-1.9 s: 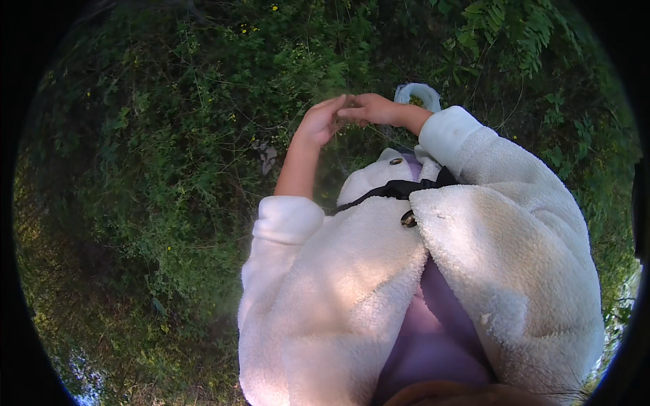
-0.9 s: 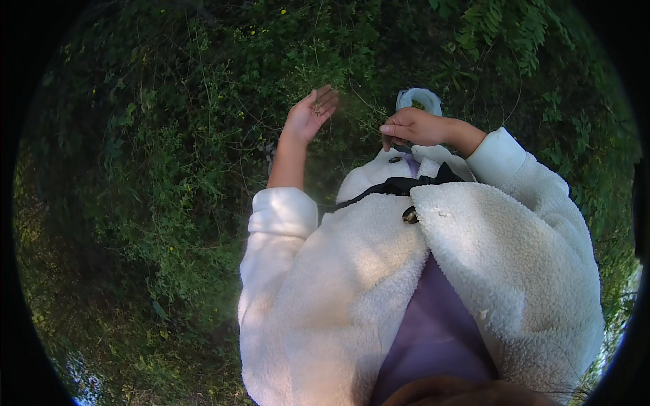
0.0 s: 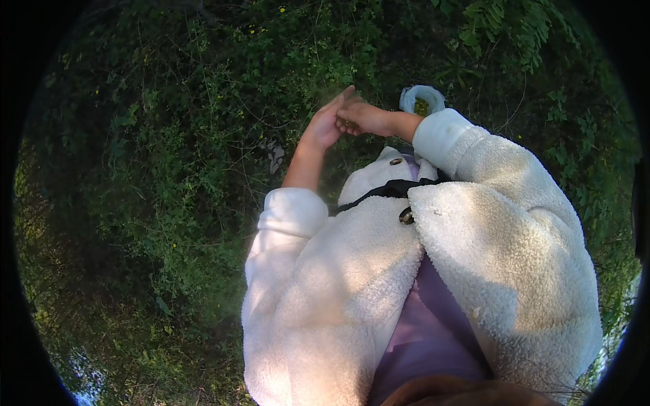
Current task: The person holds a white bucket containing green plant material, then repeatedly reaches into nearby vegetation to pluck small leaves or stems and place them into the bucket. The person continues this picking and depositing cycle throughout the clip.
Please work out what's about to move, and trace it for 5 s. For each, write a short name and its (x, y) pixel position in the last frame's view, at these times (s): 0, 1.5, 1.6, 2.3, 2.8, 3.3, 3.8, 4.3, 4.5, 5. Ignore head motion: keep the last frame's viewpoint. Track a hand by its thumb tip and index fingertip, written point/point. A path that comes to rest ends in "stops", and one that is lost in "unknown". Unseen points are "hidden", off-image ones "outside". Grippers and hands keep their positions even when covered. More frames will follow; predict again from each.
thin green stem with buds: (341, 110) (356, 104) (356, 104) (354, 102) (356, 106) (353, 103) (352, 100) (353, 97) (354, 98) (359, 100)
left hand: (339, 96)/(350, 90) (346, 95)/(353, 96) (347, 94)/(354, 96) (346, 95)/(353, 99) (352, 95)/(360, 100) (344, 92)/(349, 94) (346, 93)/(351, 95) (346, 92)/(357, 94) (347, 95)/(357, 96) (360, 103)/(361, 107)
right hand: (337, 111)/(340, 124) (365, 106)/(370, 119) (365, 107)/(371, 120) (352, 88)/(358, 106) (357, 108)/(360, 119) (372, 118)/(376, 129) (358, 97)/(361, 112) (350, 106)/(354, 114) (353, 105)/(355, 113) (361, 57)/(360, 78)

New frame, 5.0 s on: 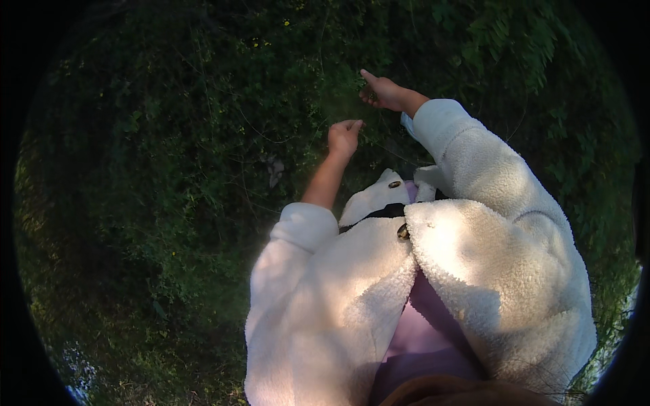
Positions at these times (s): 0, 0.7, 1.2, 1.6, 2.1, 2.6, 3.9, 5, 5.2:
thin green stem with buds: (360, 118) (362, 118) (349, 122) (338, 119) (348, 126) (352, 125) (340, 107) (381, 126) (379, 123)
left hand: (360, 121)/(361, 124) (359, 111)/(368, 115) (344, 112)/(344, 113) (331, 110)/(331, 112) (345, 116)/(347, 121) (350, 118)/(350, 119) (340, 106)/(337, 109) (372, 117)/(380, 117) (365, 104)/(373, 103)
right hand: (362, 75)/(361, 95) (357, 125)/(369, 135) (365, 129)/(374, 142) (389, 108)/(385, 119) (357, 133)/(363, 145) (369, 128)/(373, 140) (354, 136)/(358, 149) (373, 148)/(380, 162) (373, 143)/(381, 158)

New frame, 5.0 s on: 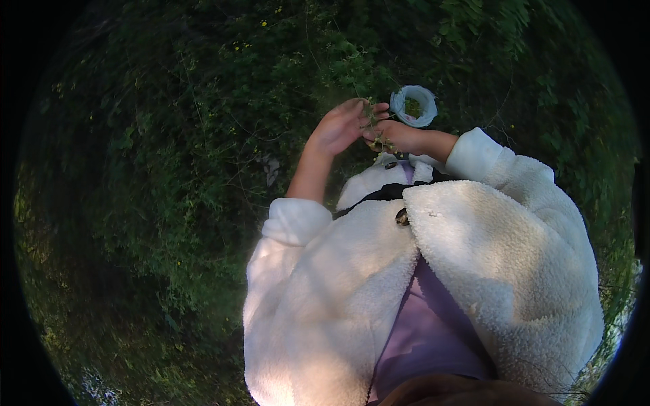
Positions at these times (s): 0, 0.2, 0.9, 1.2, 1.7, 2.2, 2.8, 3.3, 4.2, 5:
thin green stem with buds: (369, 111) (366, 108) (326, 79) (355, 98) (330, 90) (322, 88) (309, 98) (301, 91) (294, 94) (292, 107)
handful of yellow-green flower buds: (380, 141) (377, 138) (376, 122) (367, 120) (363, 120) (343, 138) (346, 144) (361, 127) (413, 117) hidden
left hand: (358, 102)/(367, 101) (349, 90)/(357, 88) (322, 79)/(329, 79) (354, 97)/(361, 97) (325, 85)/(330, 89) (320, 83)/(325, 83) (311, 96)/(310, 94) (303, 89)/(304, 88) (294, 92)/(302, 94) (288, 104)/(295, 107)
right hand: (364, 133)/(372, 146) (363, 128)/(373, 142) (366, 107)/(375, 126) (353, 108)/(365, 123) (352, 106)/(352, 125) (335, 125)/(335, 141) (339, 131)/(347, 146) (349, 115)/(353, 132) (409, 105)/(408, 115) (399, 109)/(401, 114)

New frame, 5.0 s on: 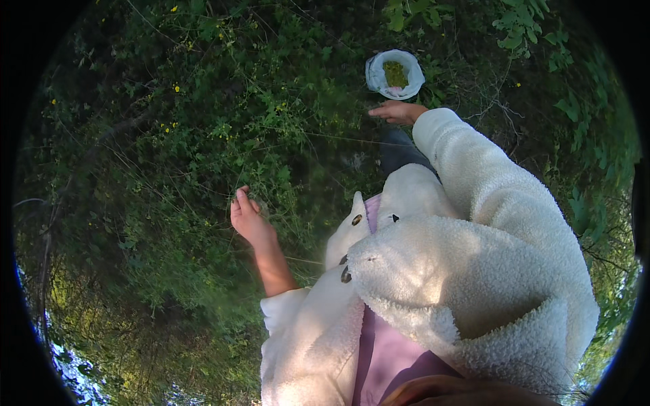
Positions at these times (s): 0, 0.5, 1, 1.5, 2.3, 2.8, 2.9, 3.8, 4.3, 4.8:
left hand: (238, 193)/(247, 189) (244, 195)/(230, 195) (294, 166)/(297, 152) (302, 195)/(301, 195) (288, 195)/(288, 192) (290, 211)/(289, 210) (298, 210)/(296, 210) (273, 145)/(291, 142) (279, 146)/(280, 142) (274, 153)/(275, 152)
right hand: (371, 108)/(378, 106) (343, 114)/(341, 120) (300, 165)/(301, 176) (328, 185)/(339, 190) (293, 198)/(309, 191) (309, 125)/(310, 132) (289, 113)/(293, 121) (288, 112)/(296, 125) (307, 153)/(317, 165) (286, 162)/(296, 174)

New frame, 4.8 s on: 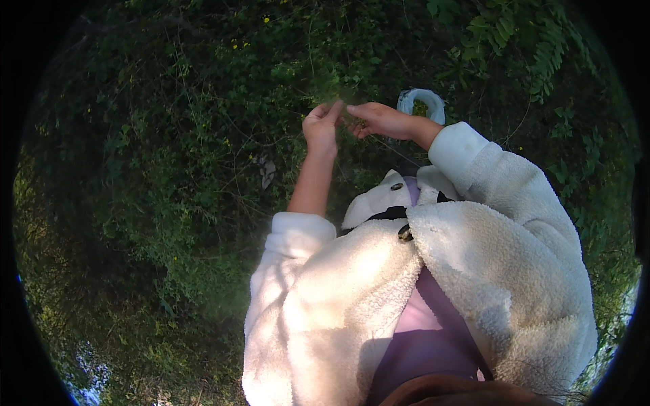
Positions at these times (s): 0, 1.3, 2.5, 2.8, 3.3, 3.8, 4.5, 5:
leafy stem with yellow flowers: hidden hidden hidden hidden hidden hidden (352, 18) (345, 40)
left hand: (338, 102)/(336, 103) (337, 117)/(336, 117) (346, 96)/(349, 91) (346, 94)/(346, 89) (328, 100)/(336, 105) (294, 105)/(302, 109) (296, 109)/(303, 112) (332, 9)/(350, 16)
right hand: (351, 110)/(349, 127) (367, 88)/(364, 102) (376, 110)/(379, 119) (349, 111)/(353, 102) (352, 133)/(362, 147) (383, 94)/(377, 95) (355, 17)/(349, 26) (356, 44)/(357, 56)

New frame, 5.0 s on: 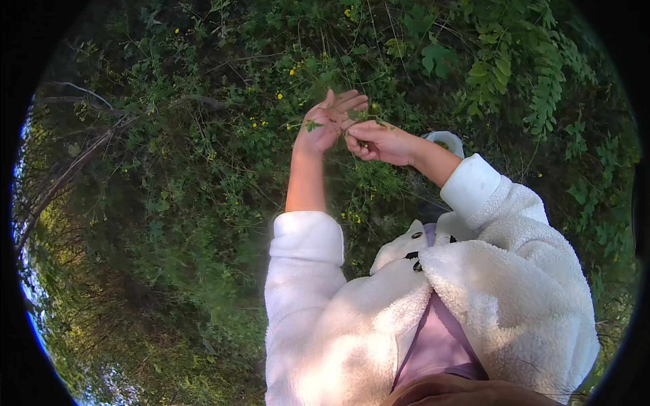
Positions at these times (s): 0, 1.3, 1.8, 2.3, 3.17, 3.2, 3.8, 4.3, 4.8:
leafy stem with yellow flowers: (345, 124) (322, 190) (300, 191) (292, 213) (316, 229) (317, 227) (315, 219) (294, 216) (294, 219)
left hand: (328, 91)/(348, 92) (318, 179)/(321, 182) (292, 180)/(295, 188) (277, 190)/(282, 194) (308, 214)/(325, 210) (308, 212)/(325, 209) (302, 201)/(315, 205) (286, 210)/(298, 214) (292, 217)/(301, 221)
right hand: (354, 129)/(357, 142) (325, 187)/(335, 201) (341, 220)/(350, 230) (359, 206)/(364, 219) (330, 236)/(339, 244) (330, 236)/(339, 246) (355, 235)/(366, 245) (391, 206)/(396, 215) (305, 145)/(314, 144)

